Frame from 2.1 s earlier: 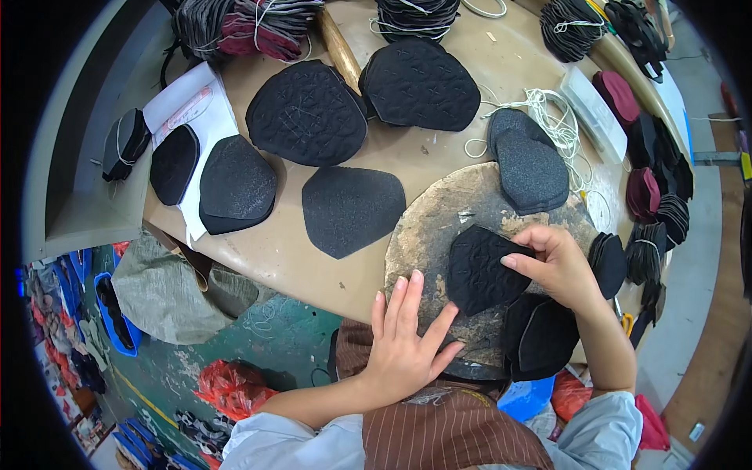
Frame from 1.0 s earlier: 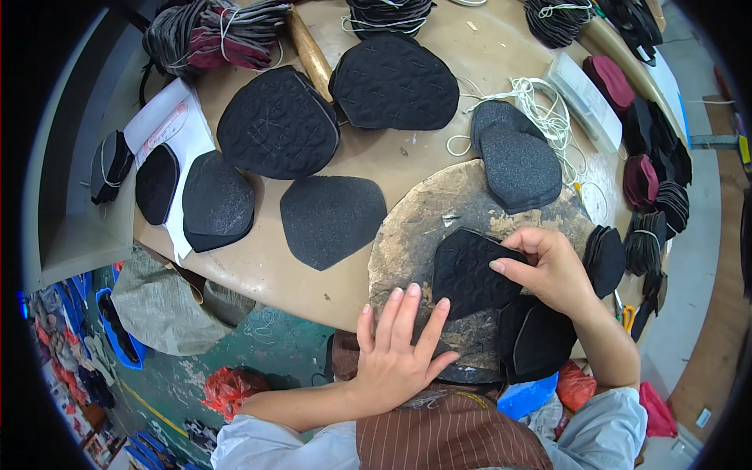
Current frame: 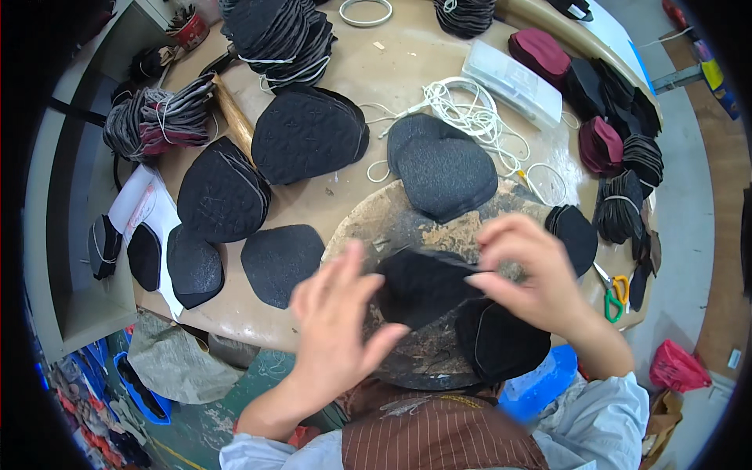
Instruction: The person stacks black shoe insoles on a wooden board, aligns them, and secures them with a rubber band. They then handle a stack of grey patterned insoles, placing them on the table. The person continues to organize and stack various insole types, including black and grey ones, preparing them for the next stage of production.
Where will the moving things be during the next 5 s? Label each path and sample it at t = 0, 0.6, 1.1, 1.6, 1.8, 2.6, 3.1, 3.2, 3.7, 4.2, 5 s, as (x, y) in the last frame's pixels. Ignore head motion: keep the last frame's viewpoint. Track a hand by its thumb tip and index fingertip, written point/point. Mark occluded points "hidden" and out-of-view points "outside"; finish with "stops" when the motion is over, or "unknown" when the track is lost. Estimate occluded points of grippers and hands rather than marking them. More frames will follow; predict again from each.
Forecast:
black embossed insole: (425, 288) (502, 342) (502, 342) (502, 342) (502, 342) (502, 342) (502, 342) (502, 342) hidden hidden hidden
black embossed insole: (576, 239) (570, 243) (499, 295) (411, 286) (410, 286) (407, 288) (412, 291) (407, 289) (518, 301) (510, 338) (510, 338)
grey textured insole: (416, 270) (400, 280) (407, 279) hidden hidden hidden hidden hidden hidden hidden hidden
left hand: (400, 329)/(369, 284) (402, 352)/(384, 299) (410, 361)/(396, 318) (409, 368)/(389, 327) (406, 369)/(378, 328) (430, 373)/(395, 317) (436, 372)/(388, 304) (438, 369)/(394, 303) (314, 313)/(292, 276) (292, 300)/(288, 282) (431, 227)/(441, 201)
right hand: (480, 276)/(494, 264) (574, 254)/(588, 217) (518, 277)/(513, 265) (421, 268)/(423, 258) (422, 269)/(427, 259) (416, 272)/(418, 256) (444, 288)/(452, 273) (442, 277)/(458, 272) (568, 289)/(592, 255) (594, 249)/(606, 231) (577, 258)/(595, 227)

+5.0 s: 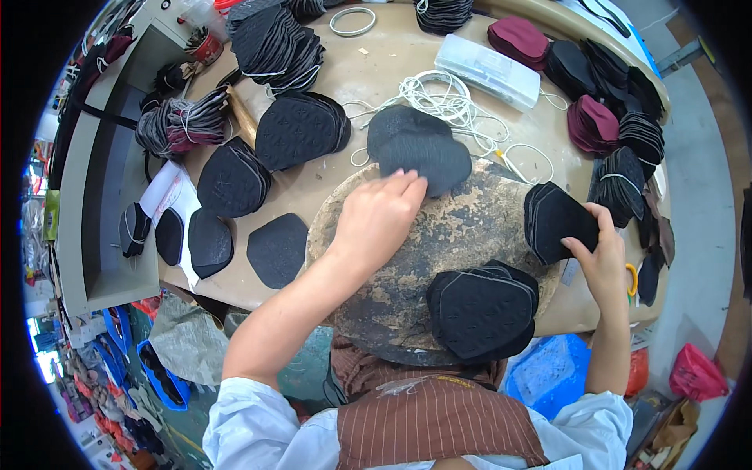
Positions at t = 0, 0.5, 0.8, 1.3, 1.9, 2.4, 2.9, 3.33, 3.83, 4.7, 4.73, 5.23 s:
black embossed insole: (563, 222) (543, 202) (465, 237) (415, 246) (415, 244) (415, 242) (423, 255) (446, 264) (504, 317) stops
black embossed insole: hidden hidden (506, 189) (506, 189) (506, 189) (506, 189) (506, 189) (506, 189) (540, 203) (533, 196) (536, 195) (432, 275)
grey textured insole: (425, 163) (414, 238) (413, 240) (413, 240) hidden hidden hidden hidden hidden hidden hidden hidden
grey textured insole: hidden hidden hidden hidden hidden hidden (397, 229) (397, 229) (397, 229) (409, 235) (408, 233) (390, 268)
left hand: (411, 207)/(419, 183) (407, 315)/(401, 276) (408, 325)/(394, 282) (407, 327)/(393, 288) (416, 332)/(398, 280) (427, 330)/(412, 272) (379, 279)/(362, 228) (393, 279)/(398, 237) (464, 351)/(476, 296) (390, 281)/(391, 267) (389, 282)/(390, 267) (406, 353)/(392, 313)
right hand: (569, 240)/(586, 207) (570, 187)/(571, 178) (498, 216)/(496, 205) (437, 235)/(444, 228) (437, 235)/(445, 230) (434, 235)/(444, 231) (456, 255)/(469, 232) (476, 251)/(467, 221) (550, 237)/(568, 186) (547, 198)/(557, 178) (554, 197)/(561, 180) (455, 255)/(453, 246)

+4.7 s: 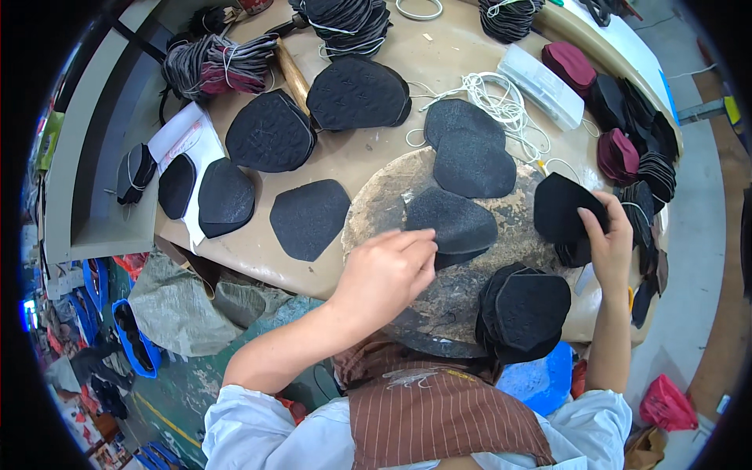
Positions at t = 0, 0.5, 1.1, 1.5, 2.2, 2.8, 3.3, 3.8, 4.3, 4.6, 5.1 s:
black embossed insole: (569, 208) (475, 266) (448, 260) (445, 260) (516, 316) (521, 316) (521, 316) (521, 316) (521, 316) hidden hidden
black embossed insole: hidden (581, 229) (581, 229) (581, 229) (581, 229) (591, 232) (443, 241) (444, 241) (435, 239) (527, 297) (526, 308)
grey textured insole: (451, 222) (423, 255) hidden hidden hidden hidden hidden hidden hidden hidden hidden
grey textured insole: hidden (448, 210) (448, 210) (448, 210) (449, 229) (433, 240) hidden hidden hidden hidden hidden
left hand: (427, 268)/(430, 253) (425, 344)/(420, 300) (419, 347)/(408, 304) (429, 350)/(420, 299) (445, 311)/(444, 256) (427, 329)/(426, 277) (431, 330)/(424, 289) (430, 335)/(414, 283) (437, 295)/(432, 241) (437, 232)/(450, 203) (444, 204)/(443, 196)
right hand: (583, 213)/(592, 199) (498, 250)/(496, 241) (467, 257)/(476, 251) (465, 256)/(473, 251) (541, 308)/(553, 279) (602, 243)/(611, 229) (458, 228)/(463, 219) (460, 232)/(466, 222) (466, 228)/(481, 213) (557, 292)/(567, 256) (585, 240)/(595, 220)

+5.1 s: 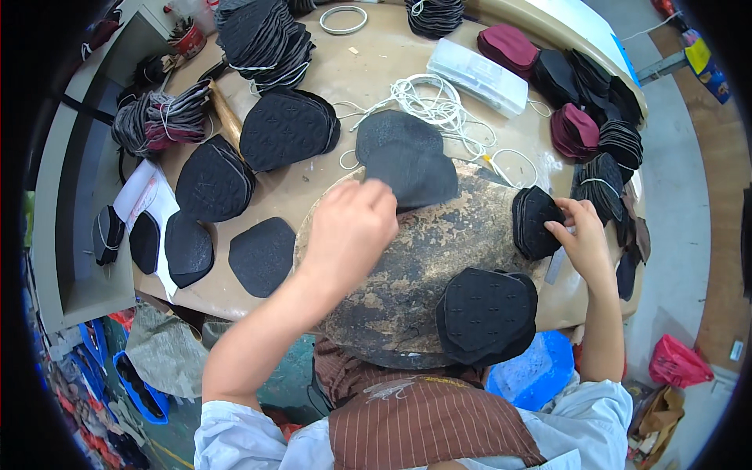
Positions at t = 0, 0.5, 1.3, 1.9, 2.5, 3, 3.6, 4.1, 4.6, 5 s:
black embossed insole: (539, 222) (546, 222) (426, 242) (398, 253) (399, 249) (440, 219) (497, 331) stops
black embossed insole: hidden hidden hidden (525, 210) (525, 210) (534, 218) (541, 223) (492, 233) (403, 238) (404, 240)
grey textured insole: (412, 175) (398, 212) (396, 256) hidden hidden hidden hidden hidden hidden hidden
grey textured insole: hidden hidden (385, 207) (385, 207) (385, 207) (399, 223) (391, 235) (391, 235) hidden hidden
left hand: (388, 221)/(385, 213) (381, 260)/(384, 249) (412, 348)/(395, 309) (412, 351)/(397, 316) (429, 335)/(414, 278) (401, 302)/(374, 235) (407, 329)/(382, 275) (405, 331)/(381, 282) (407, 330)/(383, 287) (398, 325)/(357, 278)
right hand: (551, 226)/(559, 202) (557, 226)/(571, 199) (461, 219)/(453, 210) (425, 237)/(425, 231) (423, 241)/(429, 227) (486, 229)/(501, 210) (548, 233)/(559, 203) (513, 228)/(507, 222) (412, 227)/(417, 226) (411, 229)/(415, 221)

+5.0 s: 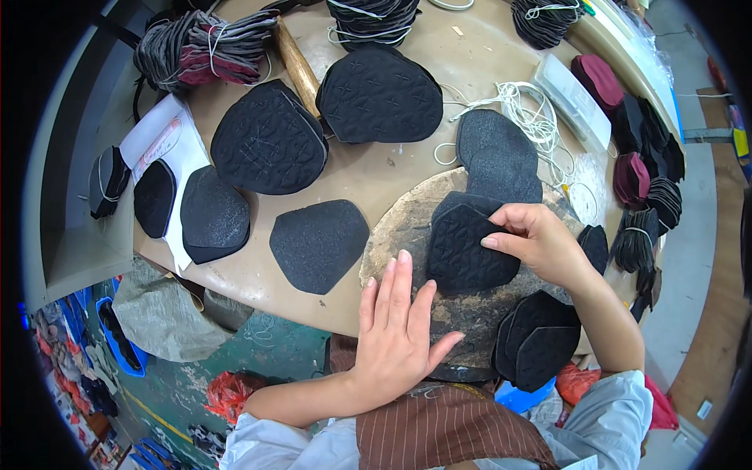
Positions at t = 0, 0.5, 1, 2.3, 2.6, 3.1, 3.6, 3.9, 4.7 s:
black embossed insole: (472, 249) (469, 247) (598, 283) (545, 358) stops
black embossed insole: (595, 249) (595, 249) hidden (567, 164) (581, 194) (609, 232) (610, 236) (610, 245) (502, 286)
grey textured insole: (465, 200) (465, 200) (463, 239) (468, 240) (470, 233) (325, 258) (117, 216) (191, 232) (191, 232)
left hand: (452, 337)/(426, 285) (476, 338)/(476, 269) (441, 307)/(452, 251) (447, 332)/(443, 284) (463, 300)/(476, 265) (291, 263)/(292, 245) (125, 274)/(113, 255) (270, 285)/(263, 253) (439, 350)/(436, 315)
right hand: (487, 242)/(488, 233) (495, 246)/(504, 237) (616, 278)/(630, 260) (595, 157)/(585, 139) (613, 187)/(603, 169) (631, 228)/(625, 210) (633, 234)/(629, 219) (632, 242)/(628, 227) (522, 270)/(514, 257)

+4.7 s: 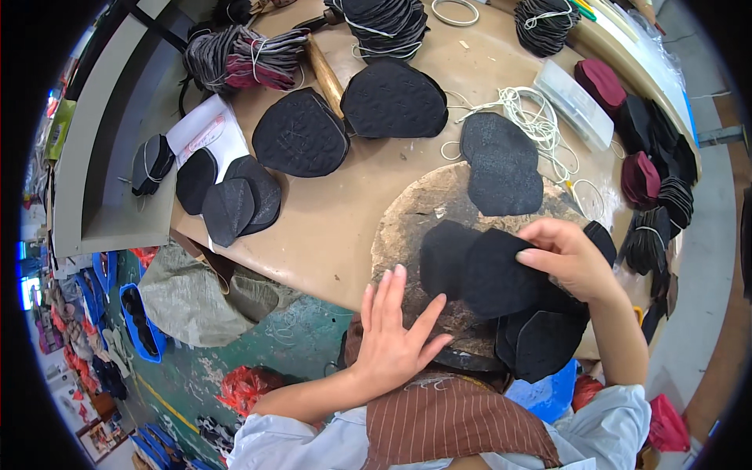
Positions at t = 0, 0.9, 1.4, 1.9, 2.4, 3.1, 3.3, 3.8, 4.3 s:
black embossed insole: (505, 274) (463, 267) (462, 268) (455, 261) (527, 338) stops
black embossed insole: hidden (598, 250) (598, 250) (598, 250) (598, 250) (602, 258) (629, 223) (538, 245) (490, 249)
grey textured insole: (505, 184) (505, 184) (505, 184) (505, 184) (505, 184) (505, 184) (505, 184) (479, 244) hidden
left hand: (445, 336)/(442, 299) (436, 336)/(424, 296) (462, 341)/(442, 270) (478, 328)/(477, 271) (482, 262)/(492, 210) (477, 286)/(481, 225) (476, 256)/(487, 222) (466, 316)/(471, 285) (461, 327)/(457, 286)
right hand: (522, 256)/(516, 245) (477, 251)/(484, 245) (488, 259)/(496, 254) (493, 254)/(502, 248) (590, 291)/(599, 274) (609, 261)/(625, 249) (642, 230)/(649, 228) (559, 231)/(561, 218) (507, 242)/(516, 234)

